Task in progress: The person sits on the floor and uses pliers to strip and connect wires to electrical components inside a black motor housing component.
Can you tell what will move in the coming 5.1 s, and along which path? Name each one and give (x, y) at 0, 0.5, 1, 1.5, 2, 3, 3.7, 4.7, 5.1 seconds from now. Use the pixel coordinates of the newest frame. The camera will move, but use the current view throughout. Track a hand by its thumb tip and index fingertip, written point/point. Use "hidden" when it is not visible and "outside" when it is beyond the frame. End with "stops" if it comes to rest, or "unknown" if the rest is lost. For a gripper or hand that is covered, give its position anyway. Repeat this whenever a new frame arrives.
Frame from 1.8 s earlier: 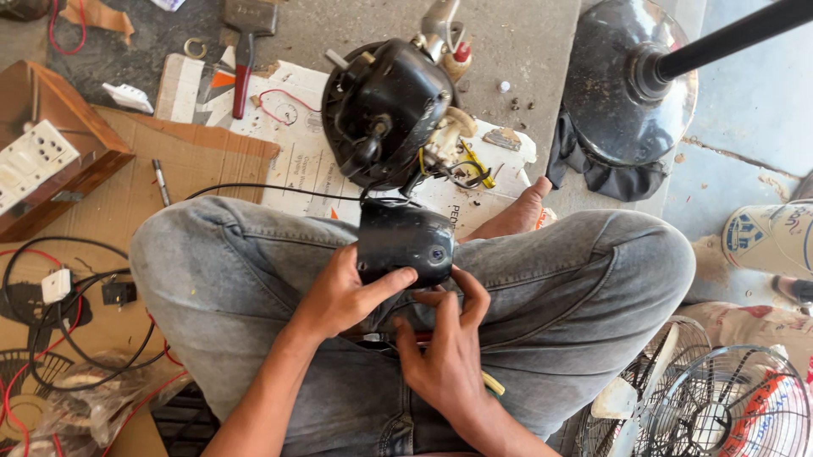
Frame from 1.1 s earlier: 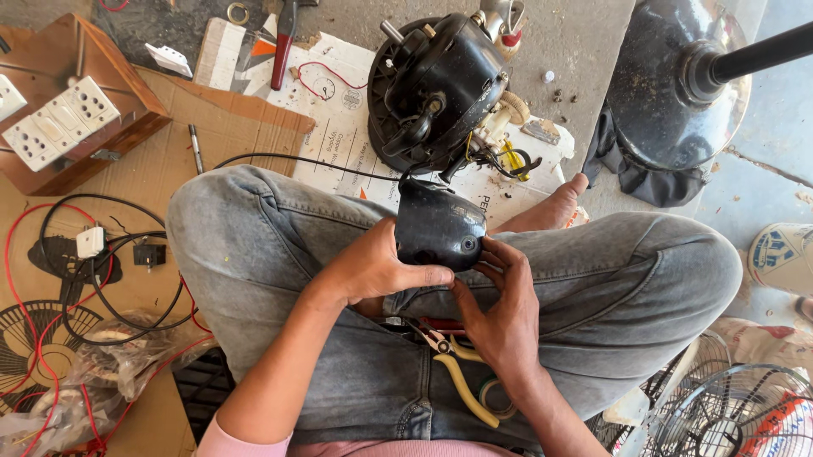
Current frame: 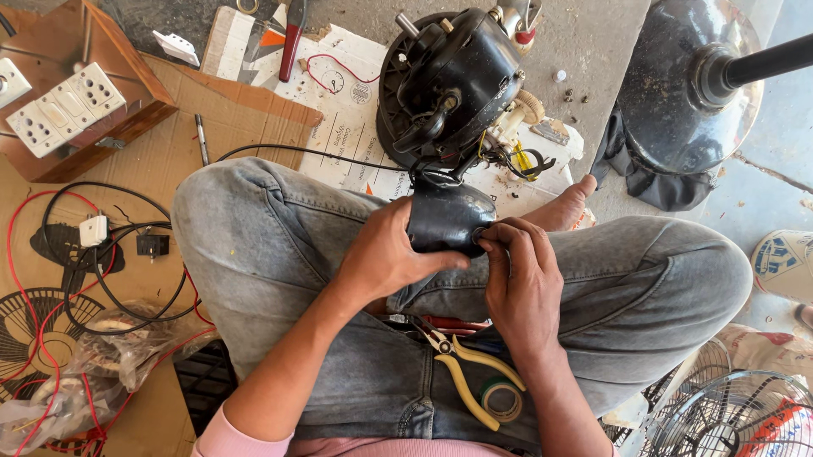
black fan motor with rounded switch housing: (450, 218) (446, 217) (431, 222) (422, 219) (433, 214) (449, 211) (452, 213) stops
left hand: (467, 264)/(449, 210) (456, 260)/(449, 235) (436, 265)/(440, 235) (423, 267)/(430, 241) (438, 256)/(440, 234) (463, 249)/(459, 223) (466, 251)/(461, 232) (466, 257)/(462, 240) (467, 260)/(463, 238)
right hand: (492, 239)/(494, 232) (485, 253)/(488, 241) (549, 152)/(528, 142) (582, 102)/(582, 90) (499, 135)/(498, 119) (491, 247)/(499, 232) (486, 244)/(493, 231) (486, 244)/(488, 236) (486, 247)/(492, 238)

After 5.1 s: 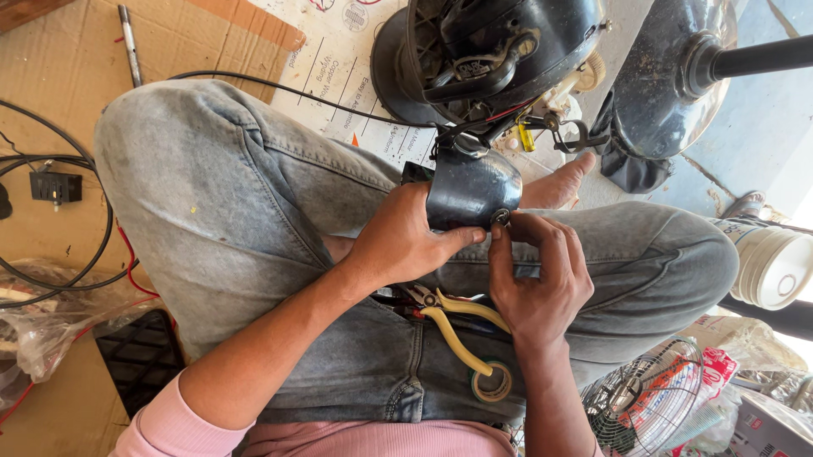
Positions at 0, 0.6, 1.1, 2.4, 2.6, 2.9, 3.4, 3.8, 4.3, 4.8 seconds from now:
right hand: (503, 226)/(514, 217) (504, 230)/(511, 218) (505, 232)/(514, 222) (513, 261)/(529, 254) (516, 264)/(526, 253) (502, 234)/(515, 224) (506, 227)/(512, 217) (503, 222)/(519, 226) (519, 239)/(537, 233) (512, 232)/(523, 222)

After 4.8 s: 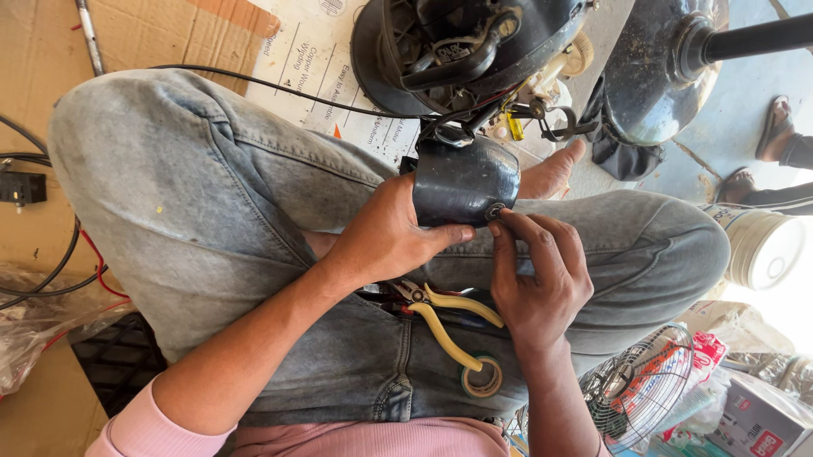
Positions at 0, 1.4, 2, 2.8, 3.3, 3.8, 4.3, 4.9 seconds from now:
yellow-handled needle-nose pliers: (431, 303) (431, 303) (431, 303) (429, 309) (531, 344) (560, 277) (551, 264) (554, 257)
left hand: (474, 238)/(470, 203) (469, 233)/(463, 203) (476, 243)/(473, 205) (470, 235)/(459, 200) (472, 231)/(464, 193) (468, 228)/(459, 192) (465, 224)/(448, 184) (466, 226)/(449, 184)
right hand: (500, 223)/(510, 213) (496, 216)/(506, 213) (519, 226)/(528, 220) (424, 335)/(441, 310) (523, 377)/(544, 363) (547, 316)/(575, 312) (556, 304)/(574, 295) (581, 304)/(586, 295)

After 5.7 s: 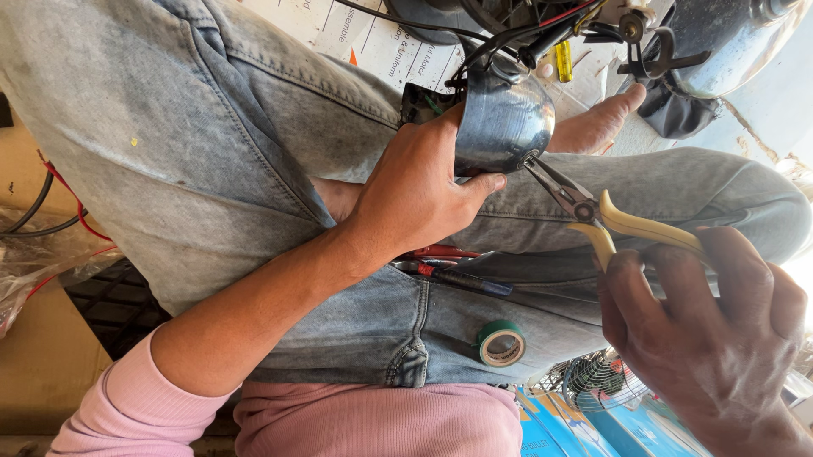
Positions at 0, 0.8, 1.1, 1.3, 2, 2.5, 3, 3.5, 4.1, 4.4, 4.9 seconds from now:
yellow-handled needle-nose pliers: (597, 221) (572, 232) (587, 244) (632, 239) (608, 222) (601, 218) (587, 234) (633, 234) (611, 217) (608, 214) (590, 209)
small metal nut: (528, 159) (527, 162) (537, 165) (533, 161) (531, 161) (533, 157) (528, 149) (557, 172) (541, 168) (536, 166) (524, 164)
left hand: (501, 182)/(485, 126) (496, 184)/(495, 132) (507, 185)/(499, 136) (507, 183)/(495, 132) (506, 183)/(495, 127) (504, 178)/(493, 125) (503, 173)/(488, 125) (515, 185)/(504, 127) (511, 182)/(497, 124) (511, 180)/(500, 121) (501, 175)/(494, 124)
right hand: (622, 274)/(632, 266) (602, 271)/(574, 283) (630, 329)/(599, 317) (628, 300)/(658, 288) (613, 286)/(644, 287) (599, 277)/(625, 273) (619, 269)/(598, 271) (603, 294)/(634, 270) (599, 279)/(608, 237) (611, 277)/(610, 235) (580, 265)/(593, 238)

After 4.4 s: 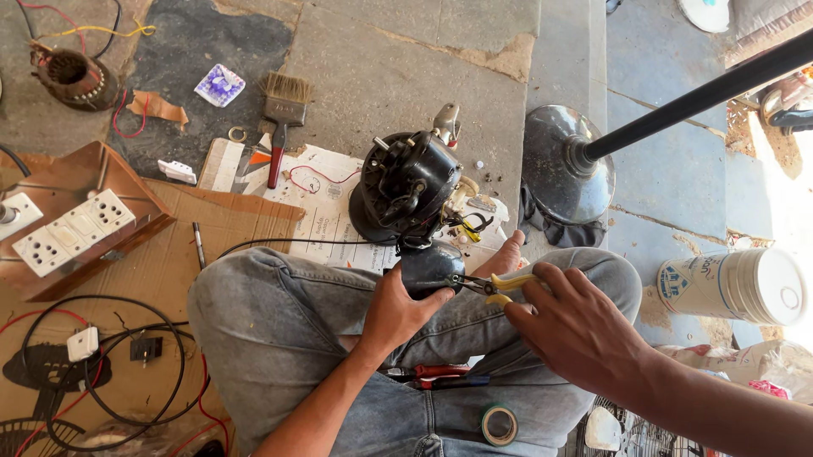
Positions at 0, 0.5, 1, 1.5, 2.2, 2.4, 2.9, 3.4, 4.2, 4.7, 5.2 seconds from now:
yellow-handled needle-nose pliers: (499, 289) (494, 292) (495, 306) (505, 296) (499, 292) (499, 288) (493, 299) (515, 297) (501, 295) (498, 299) (513, 299)
right hand: (526, 326)/(511, 302) (509, 327)/(508, 309) (520, 290)/(506, 318) (525, 342)/(521, 311) (531, 339)/(509, 300) (534, 322)/(507, 292) (501, 296)/(504, 313) (526, 341)/(528, 311) (524, 342)/(516, 311) (515, 290)/(511, 309) (531, 343)/(530, 313)

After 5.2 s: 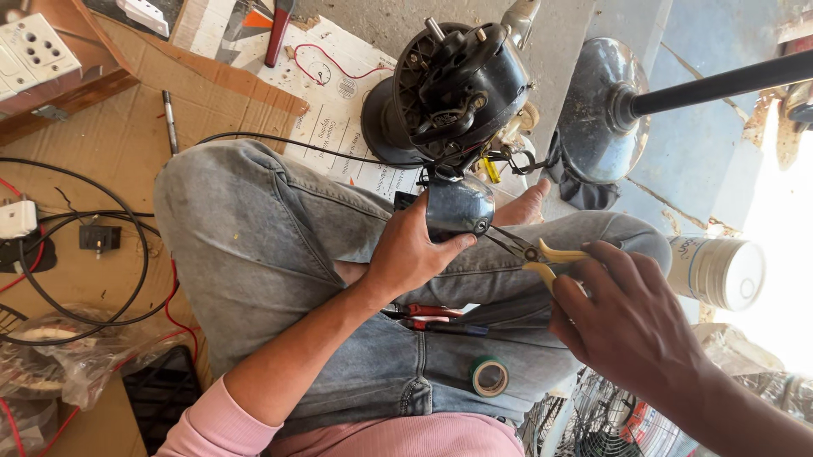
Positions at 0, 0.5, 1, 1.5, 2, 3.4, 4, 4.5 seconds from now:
yellow-handled needle-nose pliers: (541, 260) (533, 247) (525, 257) (559, 275) (538, 253) (527, 259) (561, 259) (545, 250)
right hand: (549, 311)/(558, 280) (548, 307)/(545, 262) (536, 287)/(553, 279) (572, 310)/(577, 306) (549, 312)/(560, 282) (535, 281)/(545, 293) (579, 303)/(587, 286) (568, 296)/(575, 281)

